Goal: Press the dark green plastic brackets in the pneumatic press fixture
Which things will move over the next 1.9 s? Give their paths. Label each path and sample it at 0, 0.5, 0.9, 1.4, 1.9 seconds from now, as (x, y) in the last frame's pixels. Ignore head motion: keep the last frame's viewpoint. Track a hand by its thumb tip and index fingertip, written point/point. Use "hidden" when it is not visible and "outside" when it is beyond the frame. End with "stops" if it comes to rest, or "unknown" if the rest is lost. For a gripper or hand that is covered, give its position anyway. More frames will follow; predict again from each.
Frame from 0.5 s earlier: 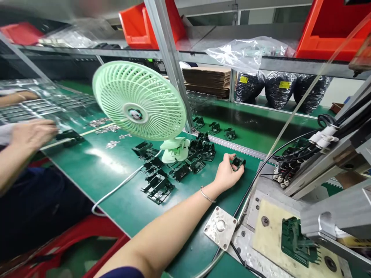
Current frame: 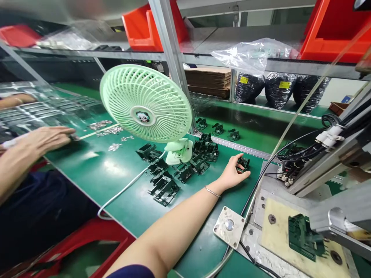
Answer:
dark green plastic bracket: (243, 164) (247, 171) (247, 175) (257, 185) (257, 185)
left hand: (249, 173)/(243, 155) (252, 183)/(246, 161) (250, 184)/(244, 165) outside outside

